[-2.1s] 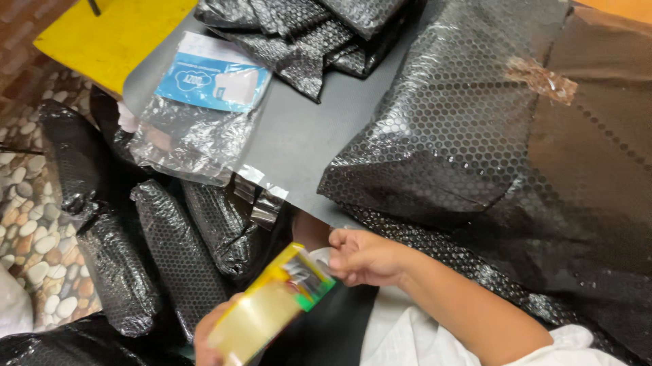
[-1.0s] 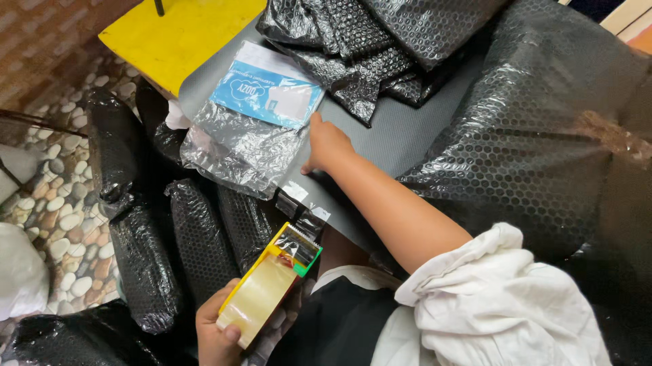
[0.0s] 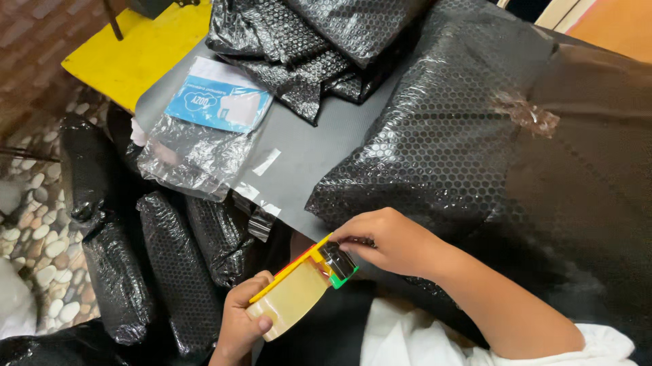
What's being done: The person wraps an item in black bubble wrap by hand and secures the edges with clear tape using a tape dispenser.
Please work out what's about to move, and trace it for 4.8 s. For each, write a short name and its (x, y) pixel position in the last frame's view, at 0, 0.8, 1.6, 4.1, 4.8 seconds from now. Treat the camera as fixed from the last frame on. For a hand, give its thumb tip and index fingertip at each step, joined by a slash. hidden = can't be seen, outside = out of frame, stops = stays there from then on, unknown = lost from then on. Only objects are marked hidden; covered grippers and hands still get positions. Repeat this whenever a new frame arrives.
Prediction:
yellow tape dispenser with clear tape roll: (297, 288) (337, 309) (339, 326) hidden (185, 109)
strip of clear tape: hidden hidden (418, 291) (277, 180) (286, 177)
left hand: (267, 319)/(262, 315) (313, 337)/(301, 322) (319, 350)/(294, 337) unknown
right hand: (342, 248)/(328, 241) (377, 289)/(390, 265) (430, 294)/(450, 267) (280, 189)/(287, 148) (480, 288)/(481, 275)

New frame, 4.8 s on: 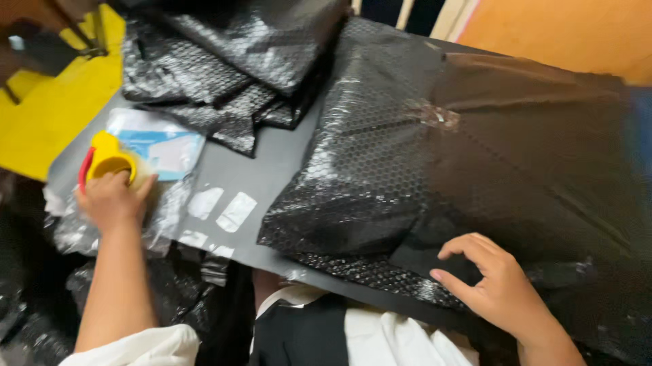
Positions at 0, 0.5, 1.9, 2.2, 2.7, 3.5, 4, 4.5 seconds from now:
yellow tape dispenser with clear tape roll: (112, 166) (134, 181) stops
large package in black bubble wrap: (448, 163) (456, 175) (455, 177) (455, 171) (454, 174) (451, 170) (454, 171) (459, 168)
left hand: (151, 173)/(123, 181) (375, 254)/(381, 232) (396, 237)/(403, 225) (387, 252)/(396, 225) (399, 261)/(412, 225) (398, 266)/(412, 231) (398, 251)/(402, 229) (395, 262)/(402, 224)
right hand: (436, 275)/(435, 263) (436, 303)/(448, 253) (424, 252)/(420, 243) (417, 266)/(415, 265) (409, 249)/(413, 246) (434, 295)/(453, 243) (483, 265)/(467, 255) (501, 235)/(487, 233)

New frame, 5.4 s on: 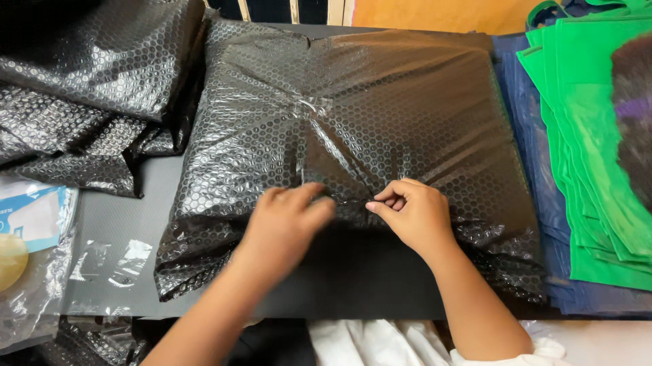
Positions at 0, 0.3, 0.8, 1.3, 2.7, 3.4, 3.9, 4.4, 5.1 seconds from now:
large package in black bubble wrap: (351, 150) (350, 148) (352, 152) (329, 143) (343, 148) (348, 156) (352, 156) stops
strip of clear tape: (83, 317) (83, 317) (83, 317) (83, 317) (70, 340) (336, 236) (353, 258) (362, 257) (350, 228)
left hand: (322, 213)/(327, 211) (341, 217)/(354, 207) (340, 213)/(350, 201) (59, 323)/(53, 313) (63, 347)/(67, 351) (326, 273)/(332, 253) (345, 282)/(351, 265) (344, 286)/(350, 267) (336, 270)/(342, 250)
right hand: (373, 207)/(377, 200) (371, 207)/(378, 199) (345, 234)/(347, 213) (348, 223)/(345, 207) (359, 230)/(346, 205) (347, 253)/(353, 227) (377, 244)/(356, 246) (376, 234)/(362, 249) (369, 220)/(368, 224)

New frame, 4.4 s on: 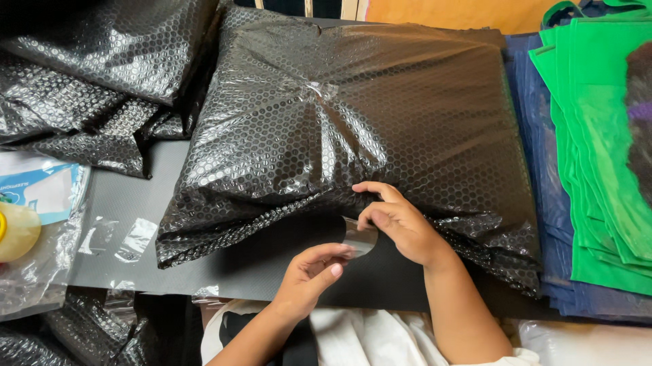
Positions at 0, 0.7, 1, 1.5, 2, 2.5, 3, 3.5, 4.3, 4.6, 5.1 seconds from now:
strip of clear tape: (360, 238) (349, 210) (345, 213) (342, 210) (341, 196) (341, 188) (345, 183) (350, 184) stops
left hand: (341, 268)/(347, 250) (334, 254)/(341, 237) (327, 206)/(330, 189) (329, 195)/(320, 188) (327, 191)/(323, 178) (324, 189)/(324, 193) (342, 206)/(325, 189) (349, 197)/(347, 171) (340, 200)/(343, 178) (339, 209)/(345, 179) (238, 226)/(231, 201)
right hand: (373, 214)/(360, 232) (368, 203)/(367, 207) (363, 211)/(366, 211) (353, 217)/(359, 210) (354, 198)/(357, 187) (350, 193)/(362, 182) (355, 174)/(361, 169) (353, 175)/(368, 154) (357, 206)/(355, 170) (353, 214)/(358, 174) (440, 239)/(455, 195)

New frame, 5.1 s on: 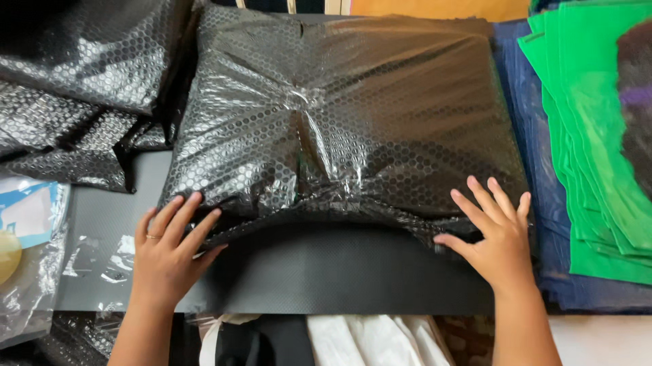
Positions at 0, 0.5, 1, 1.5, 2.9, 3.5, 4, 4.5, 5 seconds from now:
large package in black bubble wrap: (344, 126) (345, 127) (348, 130) (346, 128) (352, 129) (355, 119) stops
left hand: (229, 238)/(219, 212) (299, 217)/(296, 197) (303, 219)/(307, 215) (295, 221)/(294, 222) (185, 249)/(179, 214) (200, 244)/(201, 255) (203, 253)/(158, 258) (231, 256)/(219, 241) (217, 259)/(231, 235)
right hand: (438, 238)/(452, 193) (379, 192)/(376, 176) (316, 211)/(307, 203) (301, 210)/(302, 209) (276, 216)/(272, 192) (272, 246)/(276, 216) (239, 238)/(232, 229) (255, 262)/(254, 254) (308, 222)/(323, 190)

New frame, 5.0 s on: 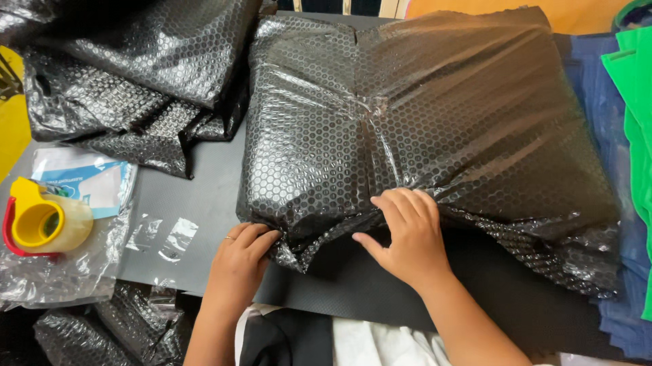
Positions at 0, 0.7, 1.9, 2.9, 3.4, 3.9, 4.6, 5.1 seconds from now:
left hand: (262, 254)/(277, 233) (269, 260)/(253, 237) (300, 248)/(294, 236) (286, 243)/(295, 238) (288, 235)/(275, 219) (280, 214)/(270, 215) (281, 213)/(266, 221) (281, 207)/(269, 211)
right hand: (356, 231)/(374, 200) (310, 249)/(297, 234) (311, 280)/(320, 279) (295, 265)/(294, 259) (283, 216)/(287, 219) (276, 217)/(289, 206) (358, 212)/(358, 208) (280, 222)/(279, 217)

